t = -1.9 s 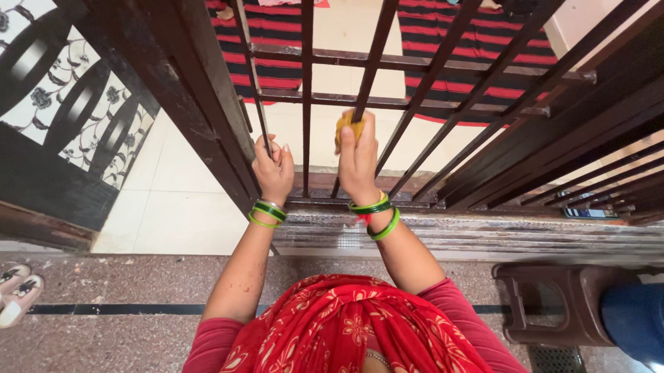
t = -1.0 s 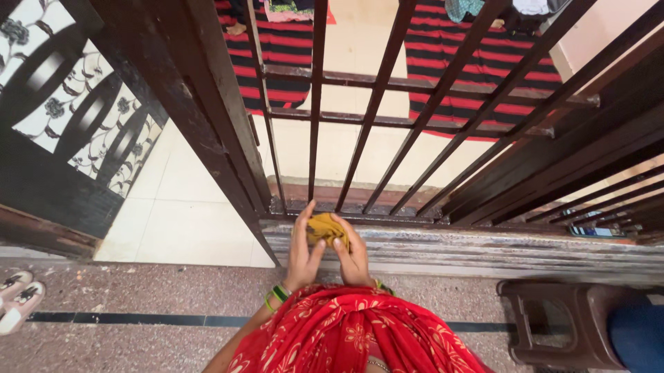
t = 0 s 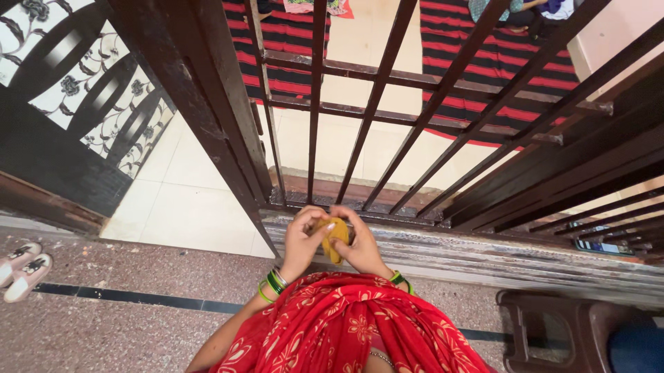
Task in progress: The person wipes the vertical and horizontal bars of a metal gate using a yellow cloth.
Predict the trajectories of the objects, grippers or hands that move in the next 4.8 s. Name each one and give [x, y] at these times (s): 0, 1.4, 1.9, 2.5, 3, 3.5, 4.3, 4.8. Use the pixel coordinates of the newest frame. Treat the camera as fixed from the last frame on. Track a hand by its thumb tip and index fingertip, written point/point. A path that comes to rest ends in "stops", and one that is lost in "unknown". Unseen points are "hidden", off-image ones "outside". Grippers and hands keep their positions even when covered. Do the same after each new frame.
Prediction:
yellow cloth: [334, 238] [297, 144] [309, 138] [311, 192] [312, 192] [310, 131] [300, 194] [257, 145]
left hand: [329, 227]/[324, 219] [306, 151]/[290, 134] [315, 132]/[313, 134] [316, 187]/[313, 188] [314, 195]/[310, 180] [321, 125]/[318, 122] [296, 203]/[295, 188] [258, 174]/[228, 133]
right hand: [334, 242]/[334, 214] [350, 233]/[349, 226] [449, 157]/[495, 154] [466, 161]/[487, 160] [469, 164]/[490, 162] [470, 163]/[492, 161] [469, 163]/[491, 160] [463, 163]/[487, 156]

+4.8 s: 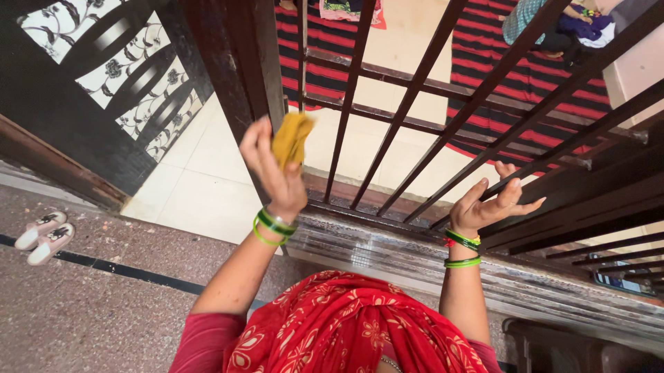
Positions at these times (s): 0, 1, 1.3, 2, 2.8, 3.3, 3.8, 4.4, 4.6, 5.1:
yellow cloth: [292, 139] [308, 124] [291, 138] [307, 125] [306, 190] [306, 151] [305, 164] [305, 203] [300, 226] [314, 194]
left hand: [289, 167]/[265, 124] [316, 131]/[291, 101] [285, 147]/[270, 125] [315, 121]/[297, 118] [303, 194]/[293, 174] [304, 149]/[290, 125] [299, 167]/[291, 142] [290, 215]/[292, 197] [295, 226]/[285, 215] [315, 220]/[319, 190]

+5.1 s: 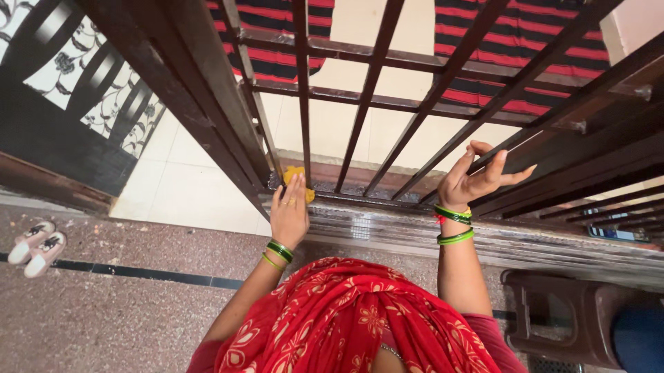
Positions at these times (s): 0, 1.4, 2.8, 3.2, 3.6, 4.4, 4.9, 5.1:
yellow cloth: [297, 180] [332, 236] [345, 196] [377, 231] [387, 213] [370, 188] [372, 184] [369, 183]
left hand: [301, 207]/[301, 176] [313, 229]/[321, 221] [323, 161]/[291, 130] [320, 159]/[298, 132] [318, 156]/[298, 133] [321, 165]/[301, 145] stops
right hand: [475, 153]/[507, 153] [391, 210]/[392, 202] [359, 206]/[361, 177] [383, 225]/[379, 211] [390, 222]/[389, 200] [380, 212]/[374, 183] [386, 216]/[376, 185] [383, 210]/[374, 183]

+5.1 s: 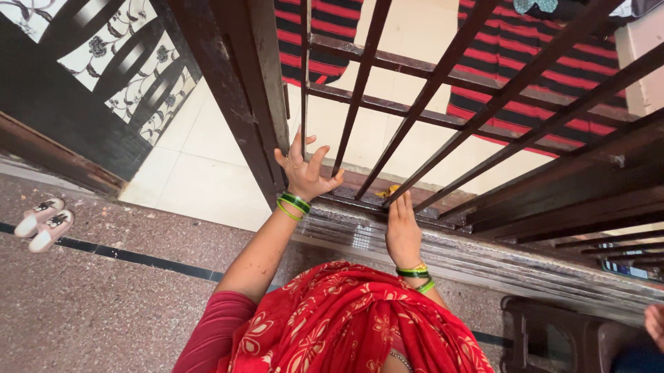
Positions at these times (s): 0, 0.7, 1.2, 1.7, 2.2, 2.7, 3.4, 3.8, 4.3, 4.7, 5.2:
yellow cloth: [389, 192] [427, 214] [423, 214] [457, 202] [448, 206] [452, 253] [468, 205] [436, 252] [432, 217] [405, 191] [323, 171]
right hand: [400, 220]/[394, 193] [435, 238]/[433, 211] [430, 244]/[425, 215] [458, 229]/[464, 205] [453, 223]/[453, 201] [469, 256]/[467, 250] [464, 233]/[473, 208] [455, 249]/[453, 239] [413, 223]/[439, 217] [384, 213]/[412, 190] [309, 203]/[315, 196]

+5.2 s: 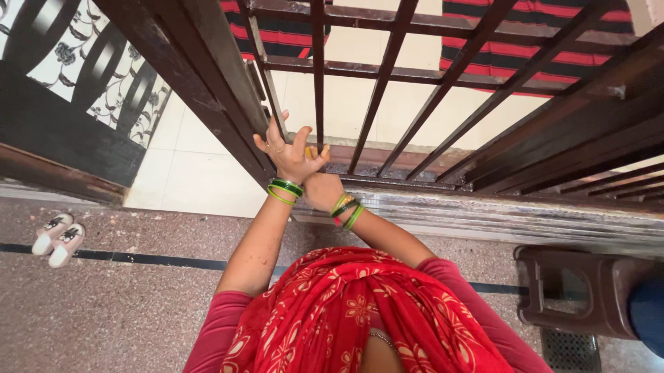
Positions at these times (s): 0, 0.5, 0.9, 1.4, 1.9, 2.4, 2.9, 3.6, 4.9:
yellow cloth: [310, 153] [383, 158] [428, 156] [449, 207] outside [561, 132] [507, 187] hidden hidden
left hand: [327, 145]/[310, 130] [326, 140]/[306, 128] [325, 138]/[305, 128] [324, 137]/[305, 129] [327, 137]/[307, 128] [325, 137]/[304, 129] [322, 138]/[300, 128] [316, 138]/[295, 127] [308, 139]/[283, 126]
right hand: [302, 188]/[306, 180] [378, 183]/[396, 156] [415, 184]/[426, 166] [460, 212]/[456, 195] outside [574, 130]/[593, 114] [470, 193]/[474, 167] outside outside

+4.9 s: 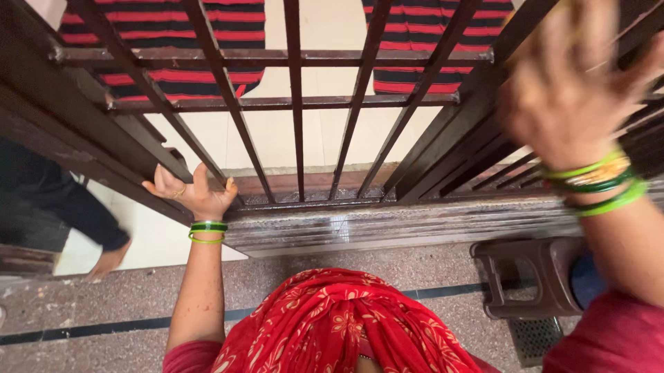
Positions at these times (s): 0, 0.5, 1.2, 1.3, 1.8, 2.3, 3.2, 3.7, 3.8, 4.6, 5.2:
yellow cloth: hidden hidden [486, 83] [493, 38] [408, 152] [384, 191] [395, 125] [366, 179] [374, 185] [351, 139] [332, 196]
left hand: [232, 175]/[206, 165] [233, 176]/[205, 166] [236, 175]/[211, 168] [237, 175]/[212, 168] [237, 175]/[214, 166] [238, 174]/[216, 165] [238, 175]/[216, 168] [239, 174]/[216, 167] [237, 174]/[215, 167] [239, 174]/[218, 167] [242, 176]/[220, 169]
right hand: [508, 85]/[524, 72] [441, 149]/[448, 135] [495, 113]/[521, 78] [489, 61]/[552, 19] [408, 154]/[418, 140] [390, 193]/[401, 178] [387, 136]/[413, 118] [359, 193]/[371, 172] [363, 199]/[380, 176] [337, 142]/[347, 124] [331, 216]/[322, 193]

